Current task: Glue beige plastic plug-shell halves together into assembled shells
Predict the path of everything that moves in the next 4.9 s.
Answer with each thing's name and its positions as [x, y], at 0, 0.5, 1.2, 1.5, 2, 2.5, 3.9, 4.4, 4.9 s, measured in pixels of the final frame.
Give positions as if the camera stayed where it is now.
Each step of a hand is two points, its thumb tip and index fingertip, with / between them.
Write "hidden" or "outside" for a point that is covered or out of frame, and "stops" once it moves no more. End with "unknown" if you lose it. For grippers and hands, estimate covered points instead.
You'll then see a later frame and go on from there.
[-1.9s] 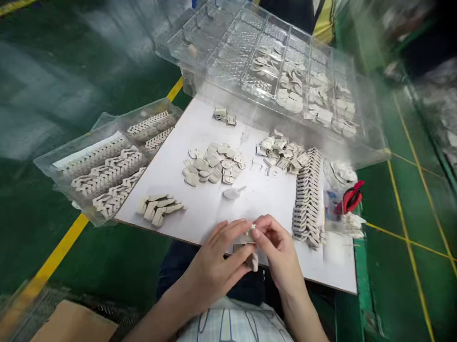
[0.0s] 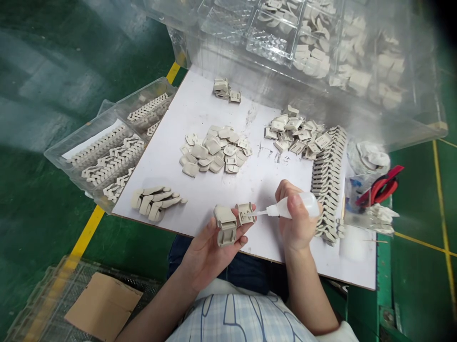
beige seat-shaped shell body: [226, 225] [225, 226] [225, 225] [239, 234] [249, 231] [252, 227] [248, 228] [260, 254] [249, 242]
square beige slotted shell half: [245, 213] [244, 213] [245, 214] [261, 224] [270, 224] [271, 222] [269, 220] [277, 232] [282, 235]
white glue bottle: [296, 206] [302, 206] [295, 176] [268, 180] stops
thin metal applicator needle: [373, 240] [373, 240] [373, 240] [373, 240] [374, 231] hidden outside [427, 256] [387, 251]
left hand: [218, 213]/[235, 213] [217, 212]/[236, 212] [216, 213]/[234, 213] [228, 218]/[244, 219] [243, 217]/[256, 216] [244, 214]/[257, 216] [243, 213]/[256, 211] [252, 245]/[267, 241] [248, 243]/[258, 229]
right hand: [290, 193]/[289, 217] [300, 192]/[297, 217] [299, 177]/[283, 180] [265, 187]/[269, 176] [406, 220]/[406, 224] unknown

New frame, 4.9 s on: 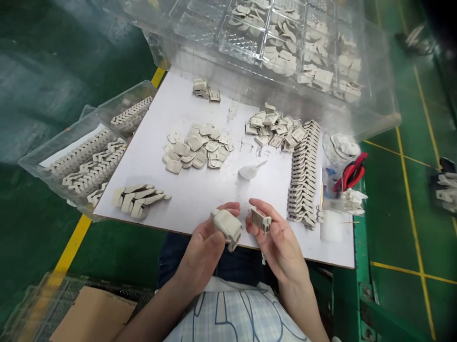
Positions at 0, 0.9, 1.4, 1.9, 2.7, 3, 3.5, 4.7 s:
beige seat-shaped shell body: [227, 228] [224, 217] [224, 216] [229, 217] [238, 219] [239, 235] [238, 220] [158, 223]
square beige slotted shell half: [260, 220] [241, 221] [239, 221] [240, 230] [236, 235] [235, 253] [235, 238] [146, 230]
left hand: [224, 228]/[237, 217] [224, 218]/[227, 205] [224, 219]/[228, 205] [235, 225]/[229, 207] [229, 229]/[235, 233] [231, 247]/[242, 243] [230, 229]/[236, 231] [152, 222]/[152, 215]
right hand: [267, 221]/[250, 209] [242, 231]/[244, 215] [238, 232]/[242, 216] [235, 232]/[237, 215] [240, 233]/[237, 217] [235, 250]/[239, 228] [240, 231]/[234, 220] [228, 233]/[221, 213]

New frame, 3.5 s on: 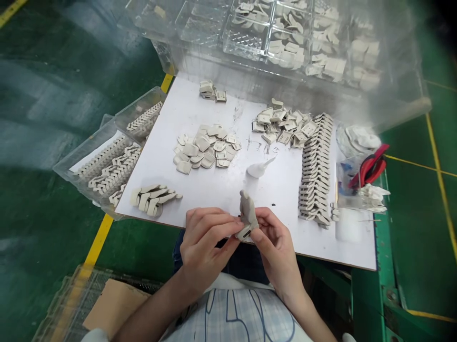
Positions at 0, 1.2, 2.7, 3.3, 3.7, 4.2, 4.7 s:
beige seat-shaped shell body: [247, 217] [171, 220] [172, 204] stops
square beige slotted shell half: [244, 235] [162, 226] [165, 213] stops
bunch of nested beige shells: [314, 212] [314, 212] [317, 210] [313, 219] [232, 199] [230, 196] [227, 196]
beige seat-shaped shell body: hidden hidden hidden hidden hidden [234, 205] [239, 217]
left hand: [240, 226]/[245, 227] [166, 219]/[165, 212] [177, 204]/[160, 197] [168, 214]/[157, 214] [203, 236]/[210, 237] [206, 237]/[217, 239] [205, 240]/[219, 242]
right hand: [249, 228]/[242, 217] [237, 230]/[230, 211] [317, 217]/[323, 201] [310, 226]/[322, 209] [242, 208]/[230, 189] [242, 209]/[240, 200] [252, 214]/[246, 212]

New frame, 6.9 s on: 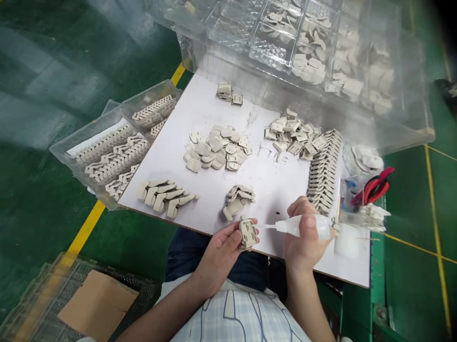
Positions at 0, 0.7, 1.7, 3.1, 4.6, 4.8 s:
white glue bottle: [304, 226] [297, 224] [299, 229] [314, 202] [274, 168] [274, 168]
beige seat-shaped shell body: [248, 235] [248, 235] [248, 234] [248, 234] [236, 243] [239, 254]
rounded beige shell cover: hidden hidden hidden hidden [258, 214] [262, 240]
left hand: [243, 227]/[255, 221] [244, 226]/[256, 221] [245, 226]/[256, 221] [244, 227]/[255, 221] [229, 239]/[250, 233] [230, 246]/[253, 247]
right hand: [304, 212]/[298, 234] [298, 210]/[292, 233] [300, 214]/[296, 239] [331, 196]/[301, 211] [260, 207]/[255, 210] [263, 227]/[259, 235]

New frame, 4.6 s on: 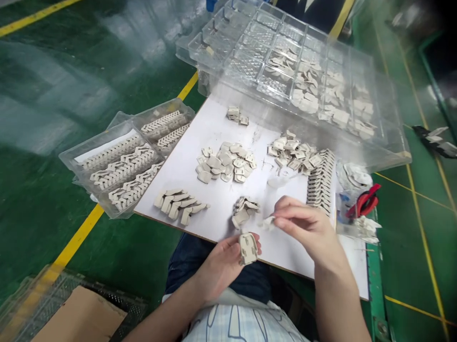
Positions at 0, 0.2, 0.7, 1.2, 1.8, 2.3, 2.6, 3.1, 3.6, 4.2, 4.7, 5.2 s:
thin metal applicator needle: hidden hidden hidden hidden [304, 228] [307, 237] [313, 241] [397, 251] [385, 249] [366, 245] stops
beige seat-shaped shell body: [248, 248] [251, 258] [261, 252] [257, 243] [257, 242] [257, 243] [259, 243] [249, 242] [262, 247] [259, 273] [263, 240] [264, 241]
rounded beige shell cover: [268, 221] [271, 246] [276, 242] [273, 235] [274, 236] [274, 235] [276, 235] [266, 233] [279, 238] [270, 251] [272, 244] [269, 243]
left hand: [242, 243]/[259, 240] [244, 250]/[263, 253] [252, 243]/[266, 245] [250, 230]/[264, 234] [251, 232]/[264, 234] [250, 232]/[266, 235] [251, 231]/[266, 234] [247, 231]/[260, 233] [251, 235]/[266, 238] [253, 271]/[268, 270] [265, 247]/[262, 226] [268, 248]/[261, 231]
right hand: [270, 215]/[264, 218] [272, 233]/[268, 242] [415, 252]/[411, 254] outside [333, 219]/[322, 230] [336, 224]/[324, 236] [348, 228]/[335, 241] [445, 262]/[428, 272] [407, 234]/[429, 242] [285, 245]/[268, 251] [272, 256]/[276, 245] [269, 256]/[274, 245]

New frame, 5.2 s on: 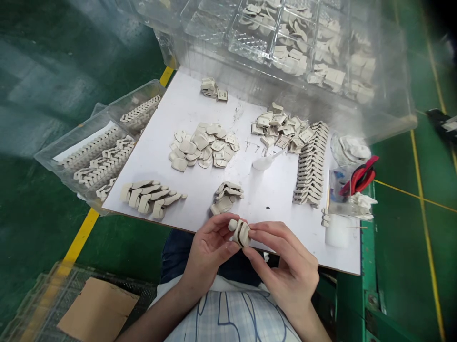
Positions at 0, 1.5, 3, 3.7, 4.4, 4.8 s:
beige seat-shaped shell body: [239, 232] [246, 239] [244, 242] [244, 246] [246, 247] [246, 243]
left hand: [239, 240]/[238, 221] [241, 242]/[243, 247] [242, 233]/[243, 248] [235, 232]/[239, 254] [241, 242]/[243, 255] [242, 237]/[243, 251]
right hand: [246, 246]/[246, 237] [248, 241]/[248, 242] [245, 245]/[247, 250] [246, 245]/[249, 253] [249, 244]/[251, 251] [250, 242]/[250, 248]

